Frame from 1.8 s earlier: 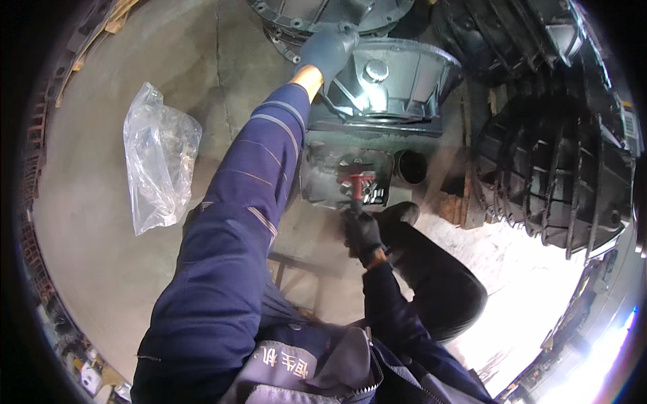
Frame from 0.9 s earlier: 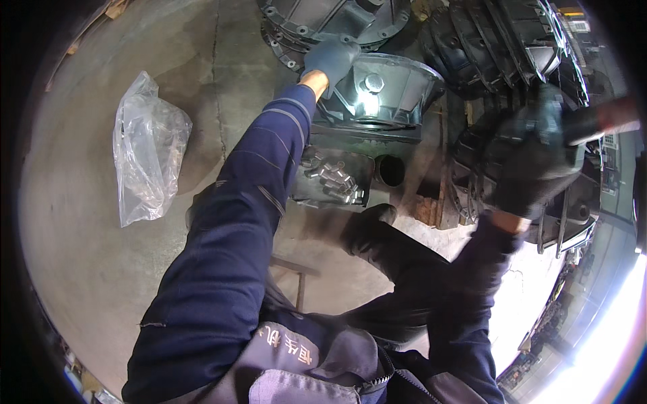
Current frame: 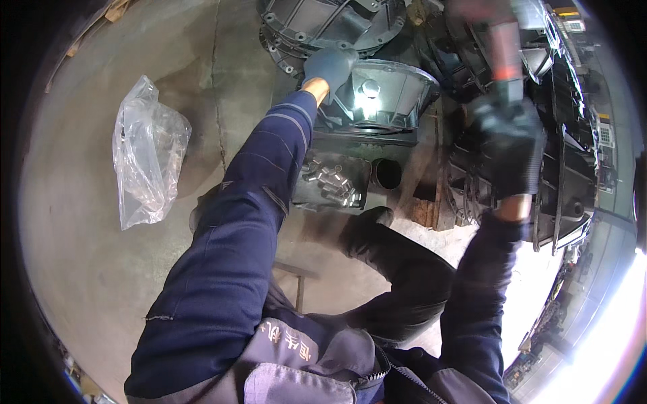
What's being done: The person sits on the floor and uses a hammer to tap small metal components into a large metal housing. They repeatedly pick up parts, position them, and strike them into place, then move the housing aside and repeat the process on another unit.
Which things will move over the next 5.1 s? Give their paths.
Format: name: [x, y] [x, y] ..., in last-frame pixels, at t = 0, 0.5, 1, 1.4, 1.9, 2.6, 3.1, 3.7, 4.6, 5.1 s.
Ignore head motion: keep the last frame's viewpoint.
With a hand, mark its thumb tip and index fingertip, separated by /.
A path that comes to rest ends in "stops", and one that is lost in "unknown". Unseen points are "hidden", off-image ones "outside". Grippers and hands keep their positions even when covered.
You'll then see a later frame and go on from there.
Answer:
red hammer with black grip: [505, 61] [476, 71] [457, 78] [406, 117] [403, 115] [444, 80] [408, 119] [332, 194] [325, 190] [325, 190]
round-headed steel driver punch: [370, 90] [370, 90] [370, 90] [370, 90] [370, 90] [370, 90] [370, 90] [370, 90] [403, 128] [407, 110]
left hand: [352, 52]/[340, 59] [354, 53]/[342, 60] [352, 57]/[341, 62] [358, 54]/[347, 62] [360, 56]/[349, 65] [357, 55]/[345, 63] [354, 58]/[347, 65] [353, 36]/[336, 39] [330, 61]/[324, 64] [330, 64]/[318, 66]
right hand: [487, 111]/[491, 111] [468, 119]/[475, 111] [448, 131]/[462, 126] [436, 141]/[443, 135] [407, 143]/[415, 138] [453, 124]/[461, 123] [407, 162]/[416, 163] [326, 198]/[331, 204] [383, 125]/[394, 117] [390, 115]/[399, 102]

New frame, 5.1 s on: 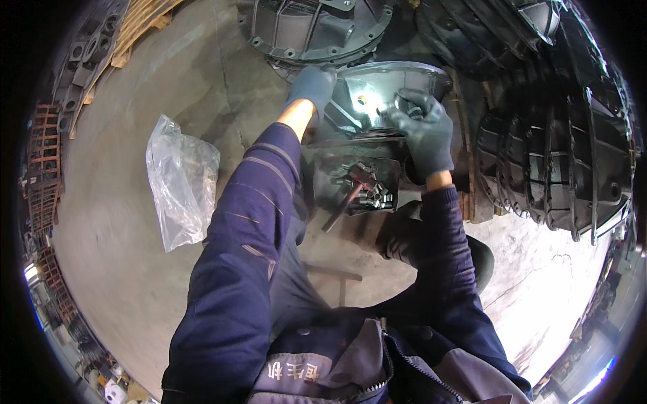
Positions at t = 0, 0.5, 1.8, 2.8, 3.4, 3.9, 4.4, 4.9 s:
red hammer with black grip: [351, 195] [351, 195] [351, 195] [351, 195] [351, 195] [351, 195] [353, 196] [373, 197]
gray cast metal bell housing: [382, 100] [383, 102] [383, 99] [384, 101] [381, 99] [358, 112] [382, 100] [386, 99]
round-headed steel driver punch: [406, 106] [402, 93] [419, 135] [412, 117] [375, 92] [365, 101] stops
left hand: [330, 70]/[321, 75] [331, 68]/[327, 76] [327, 71]/[325, 77] [330, 70]/[325, 74] [335, 69]/[328, 73] [334, 67]/[323, 73] [345, 60]/[339, 66] [350, 65]/[345, 68]
right hand: [393, 114]/[402, 97] [391, 101]/[398, 87] [405, 142]/[410, 128] [396, 121]/[403, 109] [366, 100]/[373, 85] [370, 104]/[367, 86] [349, 203]/[351, 207] [364, 209]/[362, 211]

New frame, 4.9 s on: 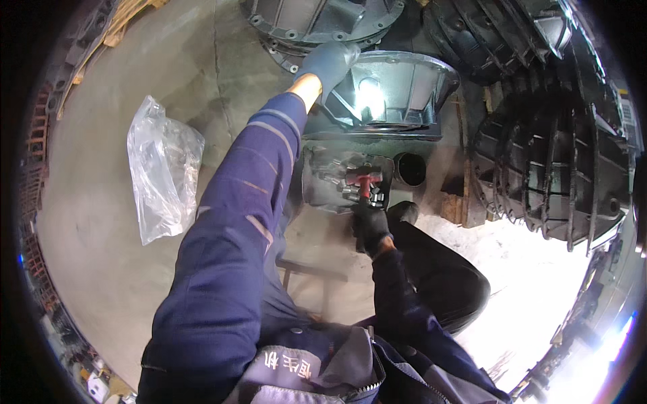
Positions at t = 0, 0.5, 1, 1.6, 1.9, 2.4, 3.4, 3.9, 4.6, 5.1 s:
red hammer with black grip: [365, 195] [449, 100] [351, 193] stops
gray cast metal bell housing: [388, 93] [382, 93] [388, 93] [381, 95] [382, 94] [380, 95] [383, 90] [380, 93] [360, 101] [359, 108]
round-headed steel driver punch: [369, 88] [369, 88] [369, 88] [376, 79] [388, 141] hidden hidden hidden hidden hidden
left hand: [354, 53]/[347, 56] [360, 50]/[352, 53] [354, 52]/[348, 55] [321, 43]/[311, 51] [323, 57]/[310, 63] [324, 57]/[317, 59] [387, 42]/[357, 52] [376, 51]/[355, 48] [356, 26]/[329, 40] [358, 24]/[333, 39]
right hand: [355, 207]/[352, 209] [429, 140]/[436, 137] [345, 206]/[340, 212] [360, 94]/[378, 84] [372, 143]/[382, 140] [367, 142]/[365, 128] [410, 121]/[388, 114] [418, 122]/[400, 114] [399, 147]/[388, 149] [373, 189]/[378, 186]

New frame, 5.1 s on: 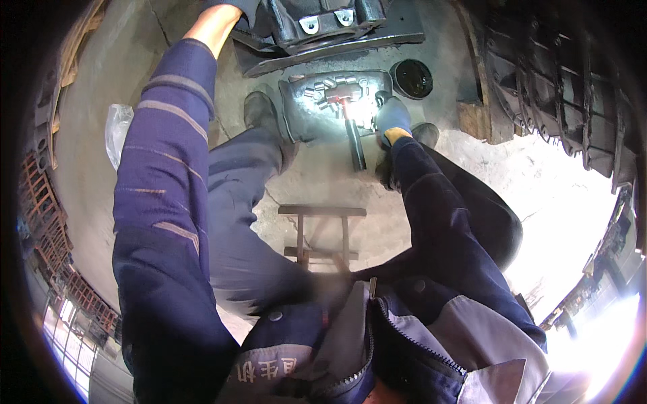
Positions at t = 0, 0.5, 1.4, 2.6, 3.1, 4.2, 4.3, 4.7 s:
gray cast metal bell housing: [316, 22] outside outside stops
round-headed steel driver punch: hidden hidden [468, 34] [468, 38] [467, 40] [457, 31] [450, 25] [463, 39]
small metal bushing: hidden hidden [437, 17] [443, 17] [444, 18] [424, 20] [427, 20] [437, 20]
left hand: outside outside outside [418, 17]/outside [425, 20]/outside [409, 21]/outside stops
right hand: [376, 109]/[381, 104] [381, 89]/[386, 86] [433, 31]/outside [444, 29]/outside [445, 31]/[447, 6] [460, 44]/outside [447, 46]/[441, 6] [450, 31]/[449, 3]

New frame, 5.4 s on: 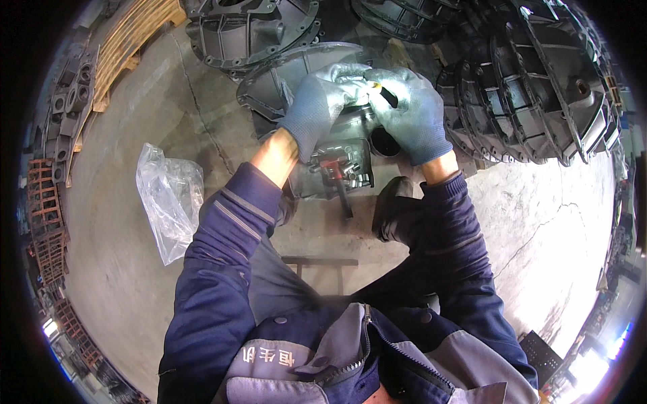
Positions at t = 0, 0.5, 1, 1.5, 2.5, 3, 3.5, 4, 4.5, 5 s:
gray cast metal bell housing: [298, 84] [298, 84] [314, 82] [312, 86] [310, 90] [312, 88] [313, 84] stops
round-headed steel driver punch: [386, 95] [383, 96] [409, 103] [399, 139] [384, 144] [385, 144] [413, 101] [373, 63] [364, 66] [362, 66]
small metal bushing: [374, 87] [373, 89] [398, 98] [394, 137] [379, 144] [380, 144] [398, 102] [358, 64] [352, 68] [352, 69]
left hand: [365, 89]/[368, 75] [358, 90]/[365, 72] [325, 44]/[315, 34] [313, 42]/[304, 47] [305, 43]/[299, 44] [310, 43]/[295, 52] [293, 45]/[316, 30] [318, 43]/[297, 47] [316, 38]/[302, 44] [316, 36]/[298, 51]
right hand: [374, 94]/[374, 79] [379, 104]/[372, 77] [398, 108]/[401, 96] [392, 141]/[397, 137] [377, 147]/[386, 147] [377, 148]/[387, 146] [400, 110]/[402, 102] [364, 72]/[366, 59] [361, 72]/[369, 64] [358, 73]/[365, 66]

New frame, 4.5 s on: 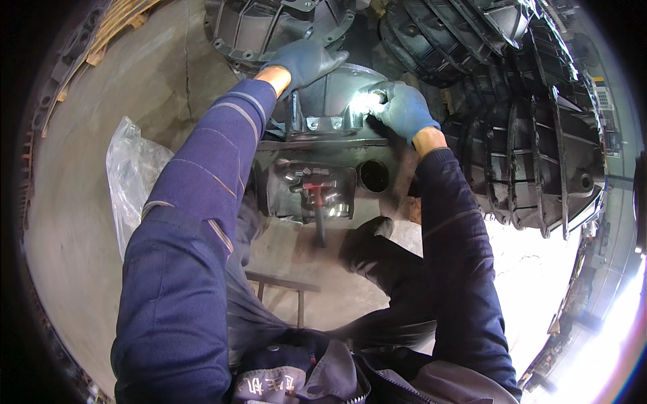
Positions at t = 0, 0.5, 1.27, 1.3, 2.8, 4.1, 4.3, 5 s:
red hammer with black grip: [318, 208] [318, 208] [318, 208] [318, 208] [318, 208] [336, 200] [353, 201] hidden
gray cast metal bell housing: [327, 102] [327, 102] [326, 102] [326, 102] [322, 100] [323, 103] [318, 114] [318, 114]
round-headed steel driver punch: [380, 98] [379, 98] [378, 99] [378, 99] [383, 124] hidden hidden hidden
left hand: [342, 55]/[322, 55] [344, 52]/[317, 61] [344, 59]/[322, 52] [344, 57]/[319, 56] [328, 55]/[297, 63] [350, 66]/[328, 60] [393, 122]/[371, 112] outside
right hand: [376, 104]/[385, 96] [373, 104]/[381, 98] [374, 104]/[381, 98] [374, 104]/[381, 98] [372, 121]/[377, 116] [326, 212]/[331, 202] [340, 219]/[340, 217] [347, 271]/[342, 268]

